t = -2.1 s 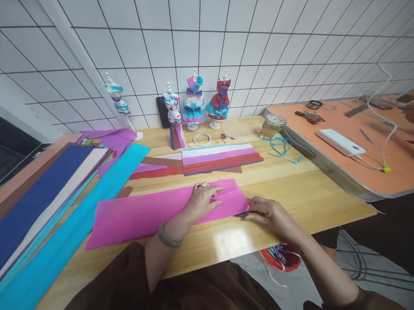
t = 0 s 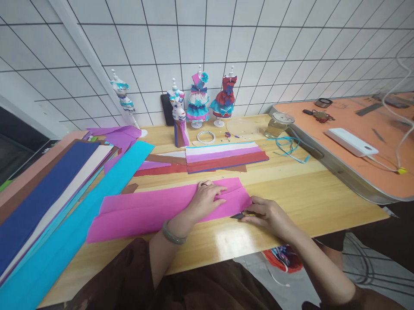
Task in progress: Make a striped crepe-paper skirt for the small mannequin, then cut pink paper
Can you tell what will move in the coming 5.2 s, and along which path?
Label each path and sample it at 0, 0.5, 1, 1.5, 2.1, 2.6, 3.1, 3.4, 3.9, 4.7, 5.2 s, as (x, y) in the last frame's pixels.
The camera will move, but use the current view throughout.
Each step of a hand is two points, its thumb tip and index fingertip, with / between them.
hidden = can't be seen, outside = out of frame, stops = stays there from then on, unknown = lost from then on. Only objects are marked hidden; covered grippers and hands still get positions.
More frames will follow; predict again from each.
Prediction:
small black thread snips: (241, 215) (242, 215) (238, 216) (238, 215) (238, 215) (236, 216) (233, 218) (231, 217) (232, 218) (230, 219) (227, 218)
right hand: (244, 220)/(239, 213) (245, 220)/(240, 215) (241, 220)/(236, 214) (240, 219)/(238, 215) (242, 221)/(237, 213) (238, 220)/(234, 215) (236, 222)/(232, 215) (235, 222)/(231, 216) (236, 223)/(231, 215) (233, 224)/(228, 216) (228, 223)/(225, 216)

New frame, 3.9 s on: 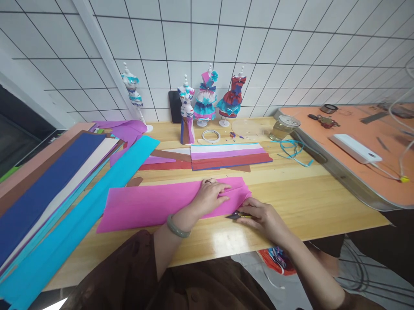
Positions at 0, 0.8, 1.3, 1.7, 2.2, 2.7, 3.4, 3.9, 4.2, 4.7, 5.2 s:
small black thread snips: (235, 215) (233, 216) (230, 216) (229, 217) (226, 217) (223, 218) (222, 219) (217, 219) (218, 220) (219, 220) (216, 219)
left hand: (230, 199)/(231, 188) (230, 199)/(232, 189) (229, 198)/(232, 189) (229, 198)/(232, 189) (229, 197)/(232, 189) (229, 197)/(232, 190) (229, 197)/(232, 189) (228, 197)/(233, 189) (228, 197)/(231, 190) (216, 195)/(216, 178) (207, 192)/(198, 189)
right hand: (239, 221)/(234, 213) (236, 221)/(232, 213) (232, 220)/(228, 213) (231, 222)/(228, 214) (227, 222)/(225, 214) (225, 223)/(223, 214) (223, 225)/(221, 215) (217, 223)/(217, 215) (219, 224)/(218, 217) (220, 225)/(220, 216) (217, 223)/(218, 214)

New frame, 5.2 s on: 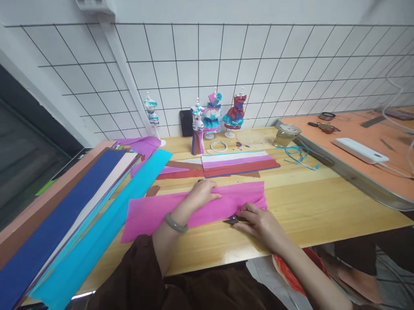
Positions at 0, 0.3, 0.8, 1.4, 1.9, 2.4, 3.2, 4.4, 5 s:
pink crepe paper sheet: (197, 207) (192, 194) (191, 190) (190, 190) stops
small black thread snips: (234, 220) (229, 202) (227, 192) (227, 193) (228, 190) (224, 193) (224, 192) (222, 195) (221, 196)
left hand: (222, 196)/(213, 194) (213, 181)/(208, 181) (207, 184)/(210, 170) (209, 200)/(214, 194) (207, 201)/(213, 195) (208, 203)/(215, 187) (208, 205)/(214, 193) stops
right hand: (235, 224)/(234, 217) (230, 205)/(228, 199) (226, 196)/(225, 190) (227, 196)/(224, 190) (228, 194)/(226, 190) (224, 196)/(222, 192) (225, 196)/(223, 192) (221, 198)/(221, 194) (220, 200)/(219, 195)

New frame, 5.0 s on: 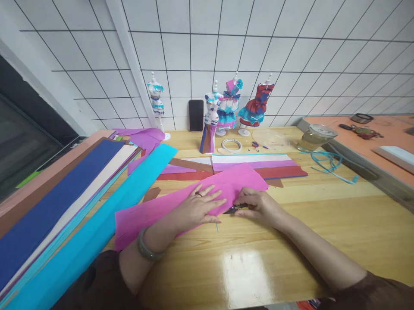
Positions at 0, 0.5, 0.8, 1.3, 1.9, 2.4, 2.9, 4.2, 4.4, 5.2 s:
small black thread snips: (236, 208) (235, 209) (235, 209) (232, 211) (231, 212) (230, 212) (226, 213) (225, 214) (224, 215) (221, 217)
right hand: (236, 215)/(232, 206) (236, 214)/(233, 208) (236, 217)/(232, 208) (233, 216)/(230, 209) (233, 218)/(231, 211) (232, 219)/(229, 210) (228, 219)/(226, 211) (225, 223)/(224, 212) stops

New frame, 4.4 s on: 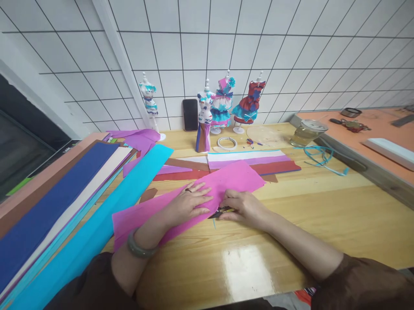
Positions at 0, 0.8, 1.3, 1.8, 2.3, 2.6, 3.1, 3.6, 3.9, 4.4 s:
pink crepe paper sheet: (191, 199) (192, 198) (193, 198) (194, 198) (193, 198) (193, 198) (193, 199) (198, 195) stops

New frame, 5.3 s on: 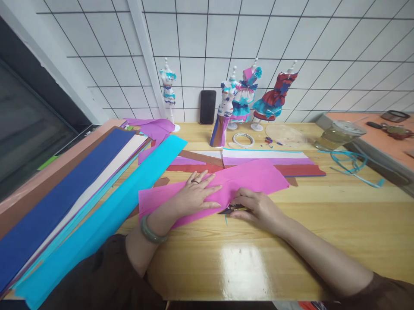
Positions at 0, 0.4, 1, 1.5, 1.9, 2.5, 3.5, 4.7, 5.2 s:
small black thread snips: (230, 209) (230, 210) (227, 211) (226, 211) (226, 212) (226, 212) (220, 214) stops
right hand: (232, 216)/(230, 207) (232, 215)/(230, 207) (229, 216)/(228, 208) (230, 218)/(228, 208) (228, 219)/(226, 209) (229, 217)/(228, 210) (222, 221)/(224, 211) (221, 221)/(221, 212) (220, 220)/(219, 211)

